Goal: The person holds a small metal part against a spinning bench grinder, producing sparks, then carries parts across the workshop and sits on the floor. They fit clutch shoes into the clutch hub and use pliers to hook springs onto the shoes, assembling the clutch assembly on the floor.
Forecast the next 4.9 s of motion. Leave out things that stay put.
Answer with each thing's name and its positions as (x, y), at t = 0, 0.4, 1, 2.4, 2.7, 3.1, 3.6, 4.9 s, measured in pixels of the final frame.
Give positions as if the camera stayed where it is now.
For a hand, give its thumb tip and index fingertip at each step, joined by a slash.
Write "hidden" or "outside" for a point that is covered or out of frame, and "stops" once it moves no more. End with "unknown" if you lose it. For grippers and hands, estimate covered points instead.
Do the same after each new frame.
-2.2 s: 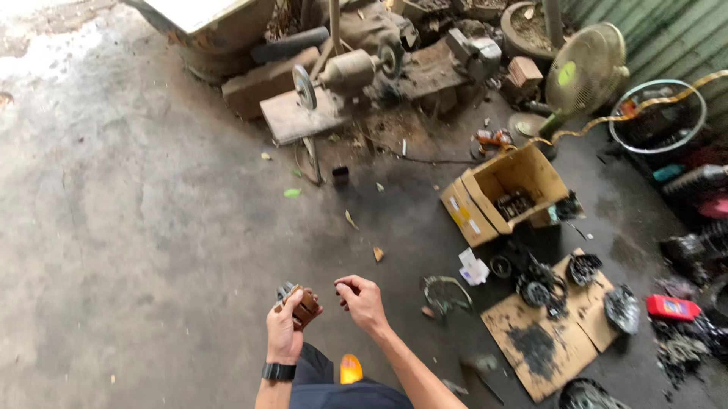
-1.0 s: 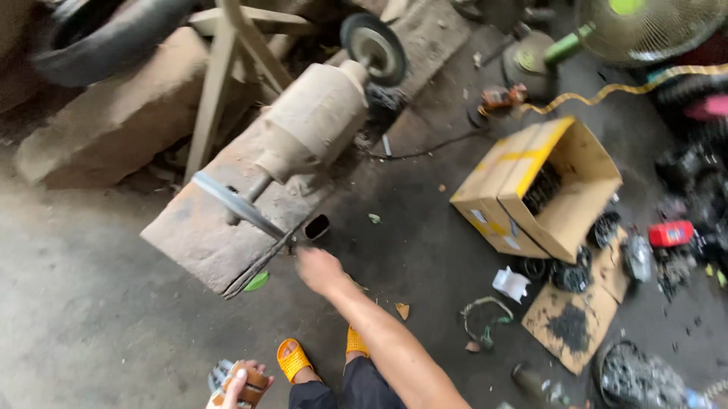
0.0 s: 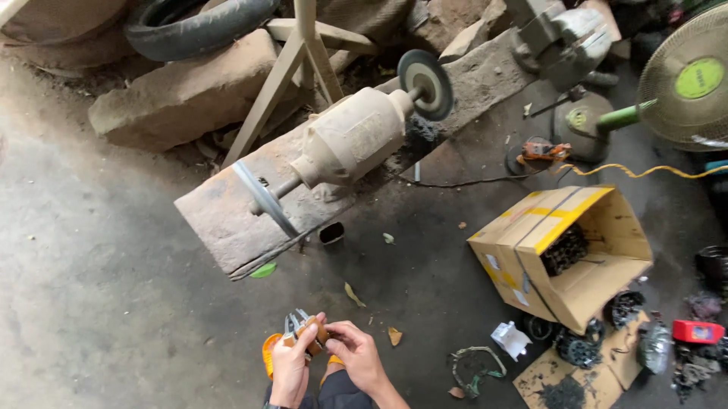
bunch of clutch shoes: (306, 331) (335, 321) (271, 312) (233, 315) (241, 312) (245, 312) (241, 316) (282, 295)
clutch shoe with brown lining: hidden hidden (339, 260) (324, 213) (328, 225) (330, 217) (322, 218) (334, 287)
left hand: (311, 327)/(317, 317) (342, 321)/(347, 323) (283, 307)/(293, 301) (241, 307)/(257, 298) (250, 305)/(266, 298) (255, 304)/(270, 298) (252, 308)/(267, 300) (300, 293)/(304, 286)
right hand: (327, 343)/(324, 330) (356, 328)/(352, 312) (354, 263)/(343, 251) (323, 206)/(317, 204) (337, 217)/(327, 217) (331, 210)/(325, 208) (329, 208)/(320, 208) (349, 283)/(335, 281)

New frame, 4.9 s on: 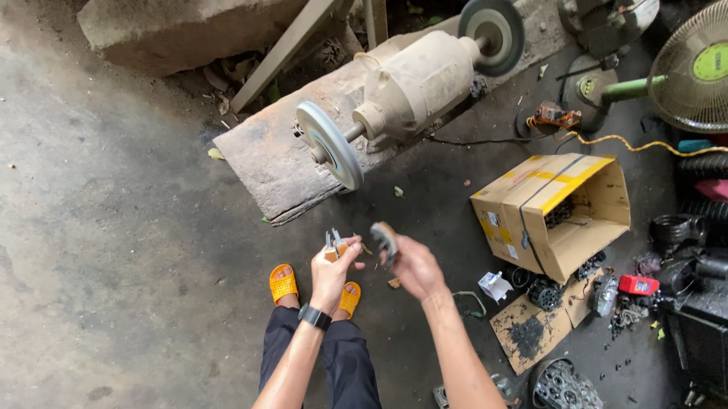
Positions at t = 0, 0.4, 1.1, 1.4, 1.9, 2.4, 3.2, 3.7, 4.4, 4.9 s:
bunch of clutch shoes: (336, 247) (311, 256) (302, 257) (307, 258) (344, 254) (349, 269) (307, 255) (293, 255) (350, 279) (340, 251)
clutch shoe with brown lining: (384, 241) (372, 168) (383, 172) (385, 182) hidden hidden hidden hidden hidden hidden
clutch shoe with brown lining: hidden hidden hidden hidden hidden (383, 245) (380, 170) (378, 164) (379, 235) (370, 262)
left hand: (355, 246)/(355, 239) (333, 257)/(332, 251) (323, 257)/(323, 251) (329, 258)/(326, 251) (340, 261)/(349, 243) (366, 271)/(365, 244) (322, 261)/(323, 246) (307, 260)/(308, 246) (353, 278)/(351, 255) (360, 254)/(352, 251)
right hand: (400, 238)/(385, 236) (369, 164)/(365, 157) (381, 161)/(373, 157) (391, 176)/(382, 170) (351, 280)/(349, 264) (395, 253)/(388, 240) (380, 161)/(371, 160) (376, 155)/(368, 163) (398, 228)/(377, 225) (390, 256)/(372, 265)

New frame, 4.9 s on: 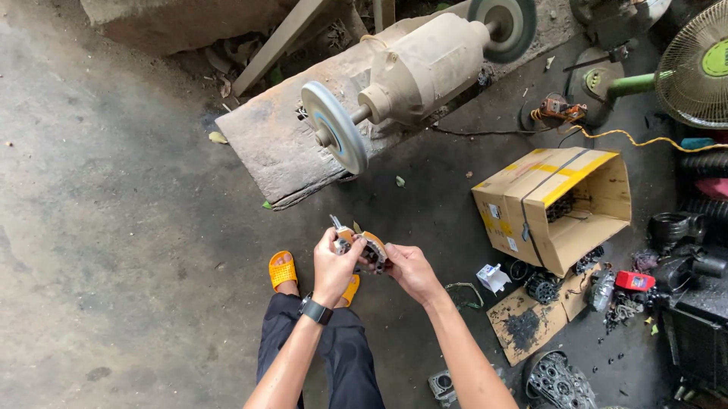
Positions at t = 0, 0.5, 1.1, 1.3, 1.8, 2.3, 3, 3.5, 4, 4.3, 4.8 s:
bunch of clutch shoes: (342, 236) (321, 230) (313, 237) (310, 236) (307, 234) (301, 235) (333, 241) (348, 249) (328, 245) (311, 246) (302, 246)
clutch shoe with brown lining: (372, 249) (394, 195) (383, 164) (383, 153) (390, 157) (390, 155) (391, 211) hidden hidden hidden hidden
clutch shoe with brown lining: hidden hidden hidden hidden hidden hidden hidden (363, 227) (391, 167) (383, 155) (387, 152)
left hand: (362, 240)/(354, 237) (334, 232)/(327, 215) (326, 239)/(327, 225) (322, 237)/(323, 223) (319, 235)/(319, 220) (311, 235)/(313, 219) (326, 240)/(333, 222) (361, 255)/(362, 220) (343, 236)/(344, 234) (326, 237)/(326, 236) (317, 237)/(318, 234)
right hand: (392, 243)/(374, 252) (406, 198)/(395, 197) (380, 150)/(375, 144) (380, 147)/(377, 142) (387, 148)/(381, 145) (389, 145)/(381, 142) (408, 202)/(389, 197) (366, 248)/(367, 228) (403, 163)/(395, 156) (379, 145)/(373, 149) (384, 141)/(377, 150)

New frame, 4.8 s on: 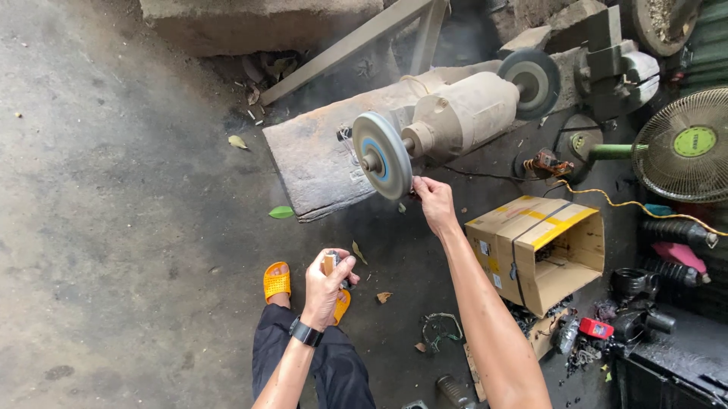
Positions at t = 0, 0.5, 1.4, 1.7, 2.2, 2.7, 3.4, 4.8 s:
bunch of clutch shoes: (333, 267) (327, 266) (399, 269) (369, 257) (361, 261) (341, 263) (340, 264) (393, 317)
clutch shoe with brown lining: (414, 187) (415, 185) (405, 273) (402, 266) (414, 199) (411, 191) (416, 190) hidden
left hand: (350, 260)/(348, 257) (346, 260)/(343, 255) (408, 281)/(407, 265) (390, 255)/(381, 254) (381, 259)/(373, 256) (362, 259)/(354, 258) (361, 258)/(353, 257) (399, 322)/(402, 298)
right hand: (414, 177)/(404, 184) (419, 175)/(407, 178) (418, 261)/(405, 261) (418, 263)/(400, 264) (421, 202)/(416, 193) (408, 182)/(401, 180) (414, 180)/(405, 177) (399, 317)/(394, 311)

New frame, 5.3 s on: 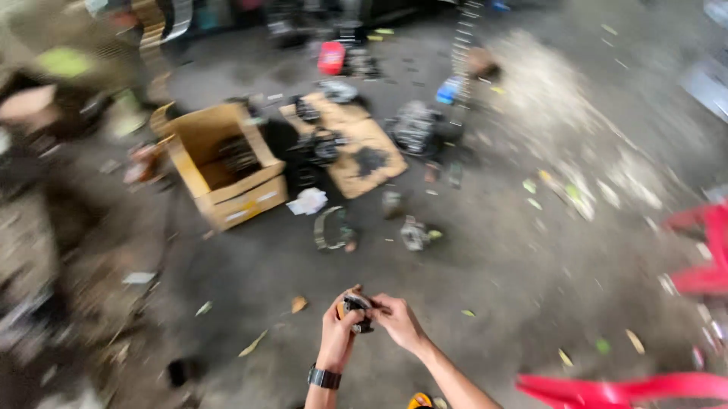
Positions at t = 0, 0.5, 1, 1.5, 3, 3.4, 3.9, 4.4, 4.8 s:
bunch of clutch shoes: (355, 309) (593, 297) (688, 216) outside outside outside outside outside outside
left hand: (360, 315)/(359, 288) (588, 272)/(594, 282) (689, 195)/(689, 204) outside outside outside outside outside outside
right hand: (369, 308)/(367, 305) (660, 321)/(653, 307) (700, 216)/(697, 218) outside outside outside outside outside outside

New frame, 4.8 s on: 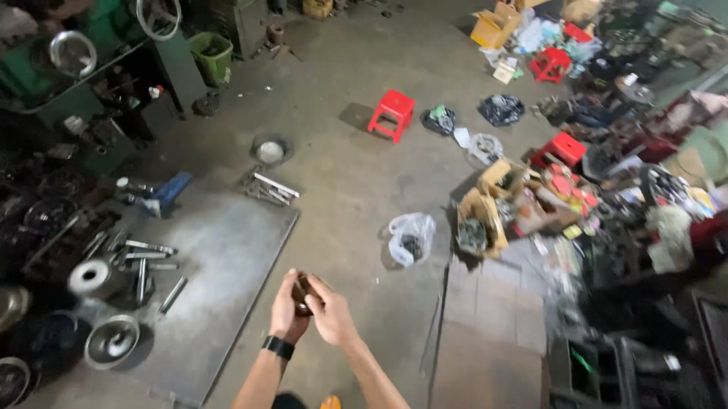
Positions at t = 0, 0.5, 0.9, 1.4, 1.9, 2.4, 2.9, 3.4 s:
bunch of clutch shoes: (303, 293) (317, 120) (350, 48) outside outside outside outside outside
left hand: (292, 272)/(304, 275) (306, 112)/(314, 114) (342, 39)/(348, 43) outside outside outside outside outside
right hand: (310, 295)/(313, 274) (322, 124)/(321, 113) (353, 51)/(354, 43) outside outside outside outside outside

